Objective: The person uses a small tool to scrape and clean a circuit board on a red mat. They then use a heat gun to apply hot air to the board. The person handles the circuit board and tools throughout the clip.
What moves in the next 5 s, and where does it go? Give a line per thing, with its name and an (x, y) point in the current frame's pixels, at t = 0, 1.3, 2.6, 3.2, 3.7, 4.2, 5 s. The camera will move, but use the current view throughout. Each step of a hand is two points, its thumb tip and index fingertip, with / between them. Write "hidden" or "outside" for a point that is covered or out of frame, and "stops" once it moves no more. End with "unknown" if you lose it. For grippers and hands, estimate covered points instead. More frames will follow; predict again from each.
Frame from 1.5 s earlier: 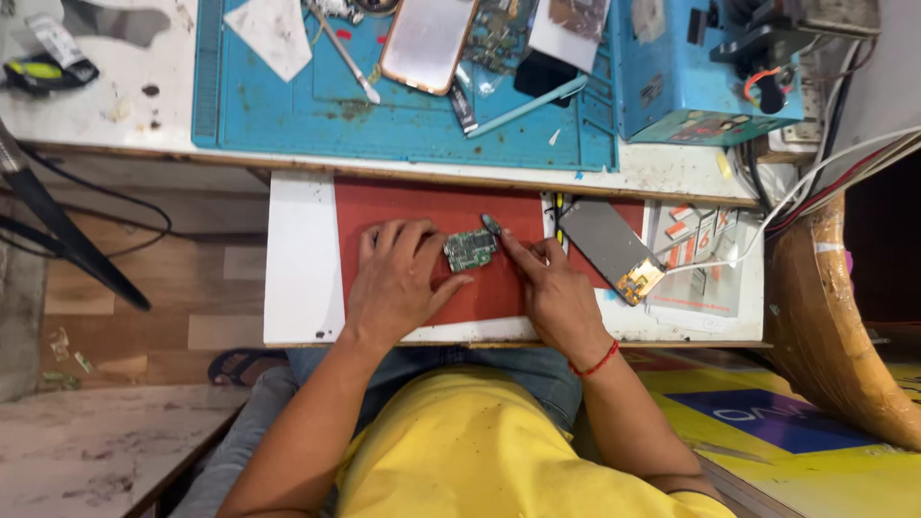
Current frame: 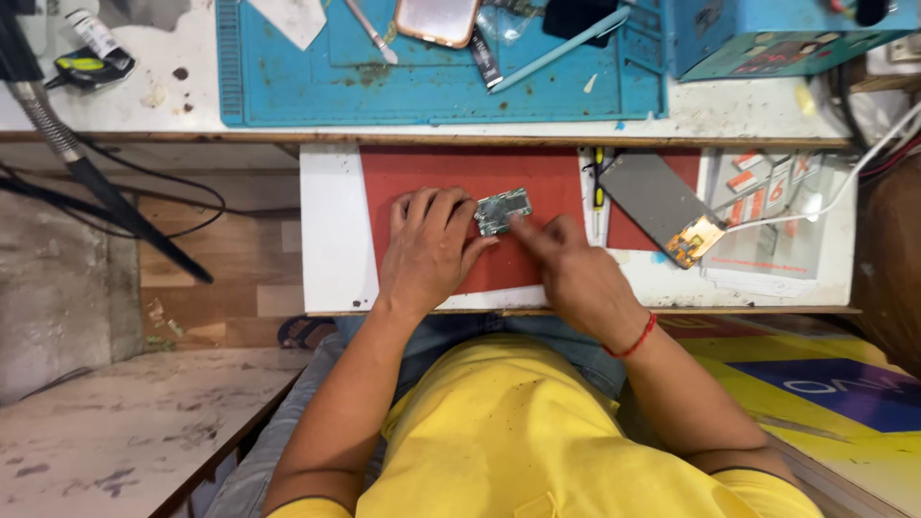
right hand: (544, 258)/(513, 217) (560, 268)/(520, 225) (559, 247)/(526, 203) (555, 255)/(517, 214) (564, 259)/(521, 216) (550, 255)/(517, 216) (554, 262)/(519, 222)

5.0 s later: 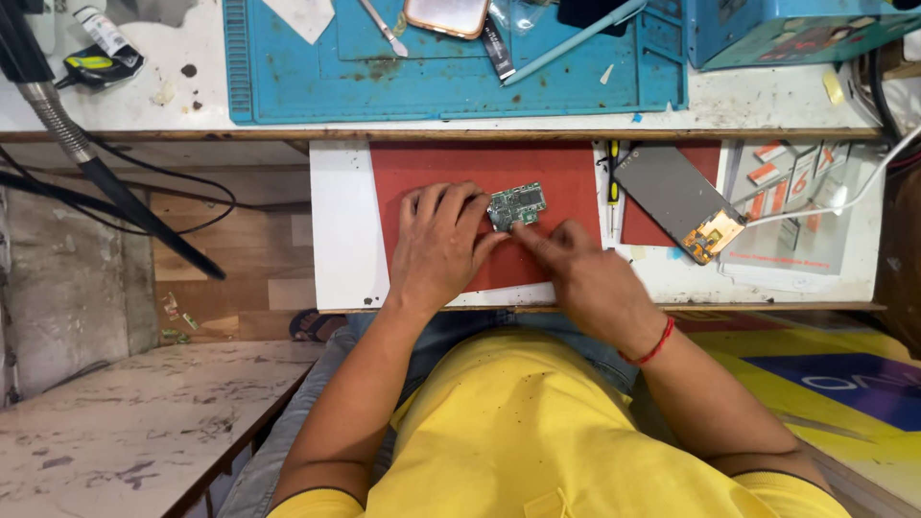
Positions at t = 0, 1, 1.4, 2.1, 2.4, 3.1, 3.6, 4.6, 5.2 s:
purple and teal toothbrush: (511, 223) (509, 230) (518, 221) (534, 193) (524, 217) (519, 205) (518, 218) (511, 228) (529, 217)
right hand: (564, 259)/(528, 218) (558, 264)/(521, 222) (562, 262)/(527, 214) (565, 257)/(534, 214) (562, 256)/(528, 212) (557, 258)/(523, 214) (559, 256)/(523, 214) (544, 253)/(513, 210) (565, 259)/(535, 212)

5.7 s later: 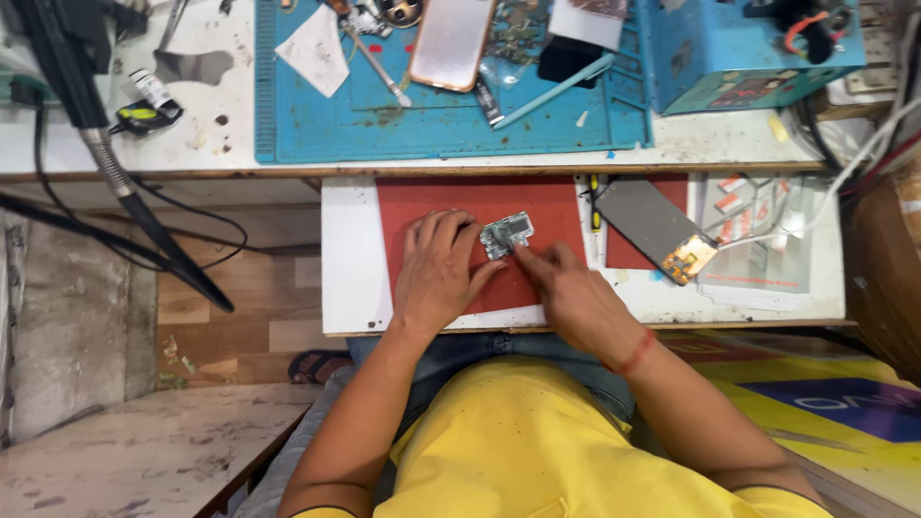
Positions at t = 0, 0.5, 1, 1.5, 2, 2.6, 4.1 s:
purple and teal toothbrush: (514, 245) (522, 274) (553, 256) (562, 242) (514, 239) (531, 225) (513, 247)
right hand: (545, 283)/(514, 240) (542, 296)/(517, 261) (562, 254)/(542, 226) (567, 260)/(556, 219) (546, 272)/(521, 234) (560, 281)/(533, 240) (543, 282)/(514, 244)

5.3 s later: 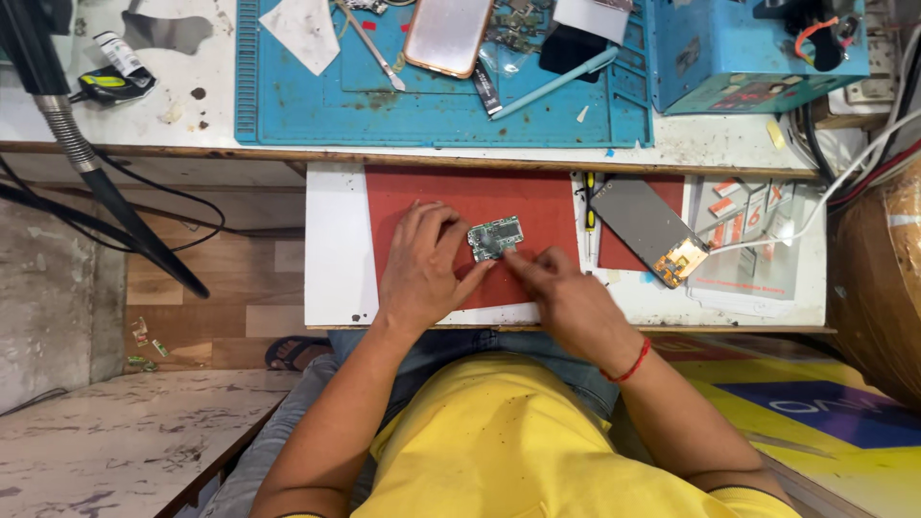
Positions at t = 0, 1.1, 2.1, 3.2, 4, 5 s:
purple and teal toothbrush: (504, 252) (517, 226) (521, 230) (513, 217) (501, 228) (509, 234)
right hand: (537, 282)/(513, 245) (555, 269)/(529, 231) (554, 270)/(526, 230) (543, 273)/(515, 235) (535, 271)/(501, 235) (542, 282)/(510, 248)

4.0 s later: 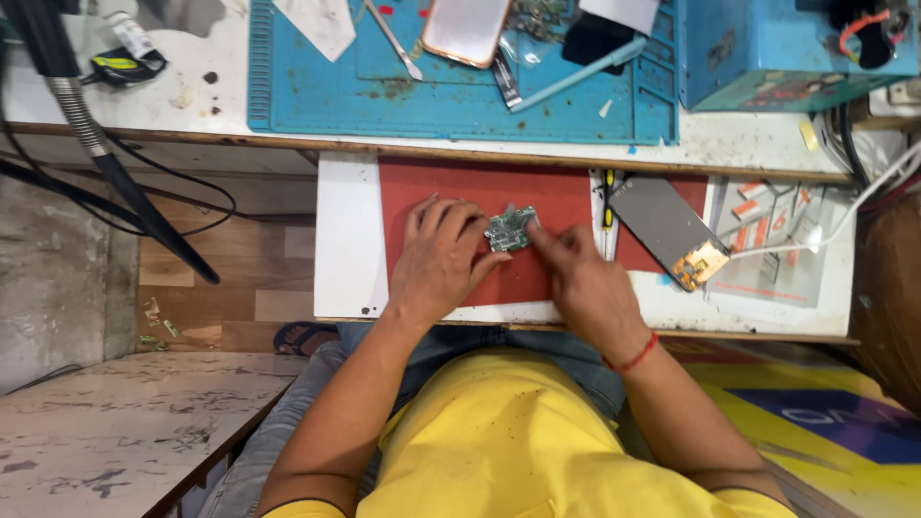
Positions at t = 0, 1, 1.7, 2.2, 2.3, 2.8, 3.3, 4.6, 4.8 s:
purple and teal toothbrush: (524, 222) (531, 228) (533, 207) (531, 212) (507, 247) (512, 251) (508, 248) (532, 220) (537, 210)

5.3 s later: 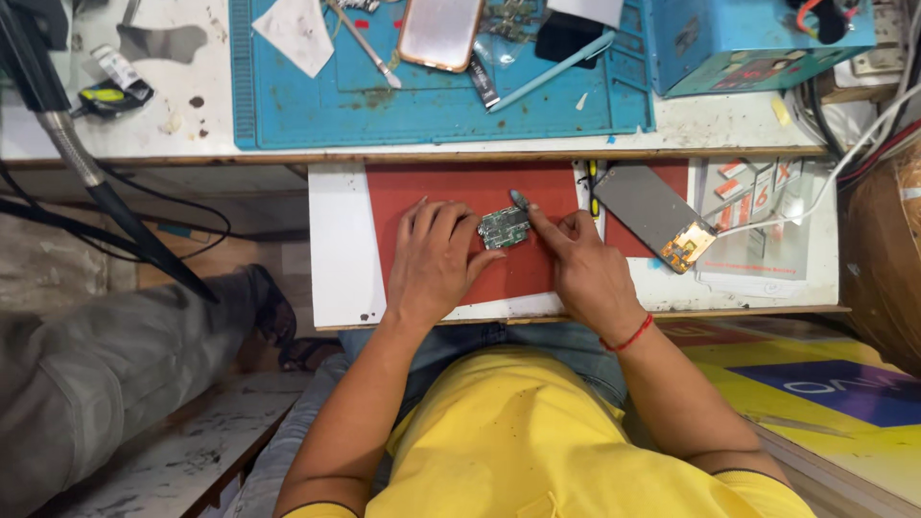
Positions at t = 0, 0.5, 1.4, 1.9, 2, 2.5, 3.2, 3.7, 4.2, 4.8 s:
purple and teal toothbrush: (525, 206) (525, 211) (510, 232) (523, 217) (508, 244) (512, 232) (502, 227) stops
right hand: (554, 262)/(518, 217) (557, 270)/(522, 226) (540, 262)/(514, 223) (550, 263)/(525, 222) (546, 273)/(513, 230) (553, 274)/(525, 226) (541, 268)/(503, 229) (541, 266)/(508, 227) (542, 269)/(511, 229) (548, 265)/(515, 226)

